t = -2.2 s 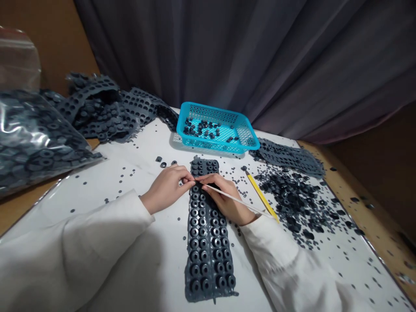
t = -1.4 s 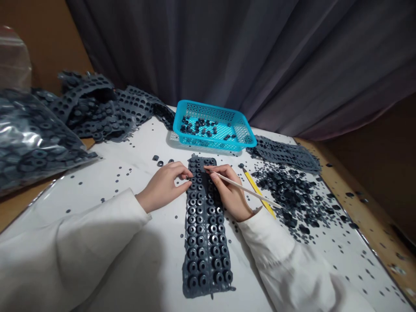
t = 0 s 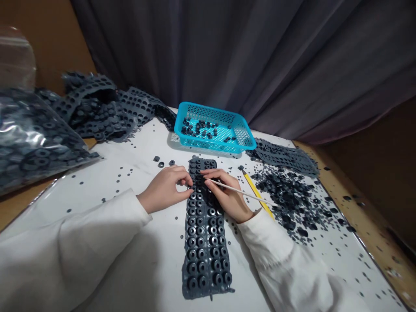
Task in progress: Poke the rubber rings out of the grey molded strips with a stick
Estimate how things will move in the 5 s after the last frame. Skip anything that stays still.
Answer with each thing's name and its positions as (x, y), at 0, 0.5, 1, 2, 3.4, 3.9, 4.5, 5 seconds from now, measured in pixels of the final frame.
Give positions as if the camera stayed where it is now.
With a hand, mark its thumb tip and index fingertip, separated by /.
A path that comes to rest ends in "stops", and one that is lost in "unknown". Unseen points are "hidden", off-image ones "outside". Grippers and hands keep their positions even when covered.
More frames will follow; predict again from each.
white flat stick: (239, 192) (228, 196) (221, 195) (243, 174) (219, 186) (220, 176) (223, 179) (223, 171)
left hand: (190, 189)/(190, 188) (192, 188)/(189, 187) (190, 188)/(188, 189) (190, 183)/(191, 178) (187, 184)/(192, 183) stops
right hand: (206, 181)/(204, 180) (200, 185)/(194, 183) (196, 184)/(189, 184) (210, 165)/(209, 165) (197, 172)/(193, 172) (198, 171)/(196, 170) (196, 170)/(192, 170) (198, 169)/(196, 167)

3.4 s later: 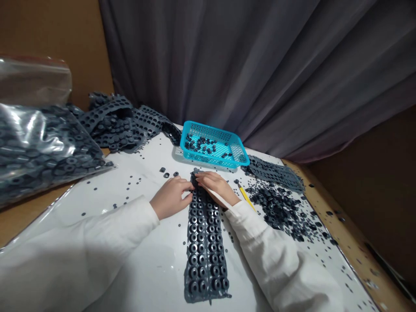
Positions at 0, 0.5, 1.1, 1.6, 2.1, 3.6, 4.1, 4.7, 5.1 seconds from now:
white flat stick: (218, 197) (219, 187) (222, 190) (223, 183) (221, 193) (223, 185) stops
right hand: (200, 183)/(195, 183) (201, 183)/(199, 181) (199, 182)/(195, 181) (201, 180)/(199, 179) (200, 183)/(195, 181) (199, 176)/(196, 174) (202, 169)/(200, 169) (200, 178)/(197, 177) (198, 174)/(195, 174)

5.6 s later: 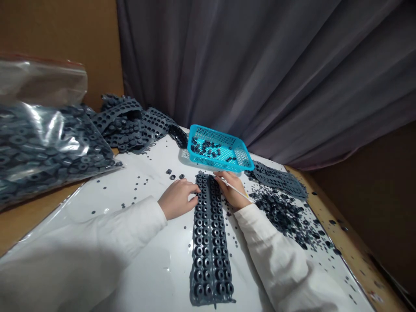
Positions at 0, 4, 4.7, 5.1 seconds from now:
white flat stick: (237, 191) (395, 246) outside outside
grey molded rubber ring strip: (210, 236) (293, 218) (106, 227) (85, 267)
left hand: (195, 197)/(201, 195) (201, 166)/(200, 162) (151, 142)/(152, 142) (164, 158)/(163, 151)
right hand: (216, 178)/(213, 177) (373, 204)/(391, 213) outside outside

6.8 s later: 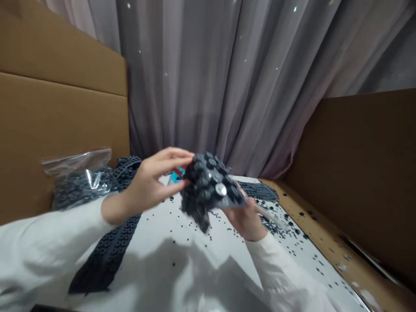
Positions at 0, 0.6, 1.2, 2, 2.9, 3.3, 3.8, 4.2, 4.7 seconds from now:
white flat stick: (265, 213) (213, 211) (229, 235) outside outside (223, 303) (222, 306) outside (236, 282)
grey molded rubber strip with a white spot: (208, 184) (196, 271) (188, 236) (186, 240) stops
left hand: (188, 178)/(196, 161) (188, 236)/(197, 218) (179, 261)/(188, 249) outside/(199, 309) outside/(199, 311) outside/(197, 308) outside/(196, 308) outside/(196, 309) (180, 284)/(185, 278)
right hand: (248, 198)/(230, 194) (202, 210)/(205, 200) (202, 220)/(199, 221) (194, 303)/(194, 297) (198, 281)/(195, 284) (194, 285)/(197, 282) (194, 285)/(196, 284) (195, 271)/(193, 268) (210, 264)/(209, 261)

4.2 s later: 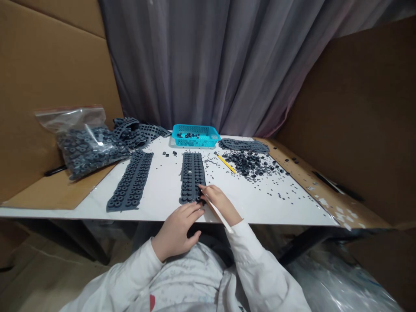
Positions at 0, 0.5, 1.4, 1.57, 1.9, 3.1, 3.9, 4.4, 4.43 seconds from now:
white flat stick: (220, 215) (234, 195) (231, 198) (231, 198) (231, 200) (229, 202) (229, 200) (230, 204) (231, 204)
left hand: (197, 230)/(205, 213) (192, 201)/(195, 198) (196, 197)/(197, 198) stops
right hand: (202, 195)/(200, 194) (214, 187)/(213, 187) (205, 199)/(205, 199) stops

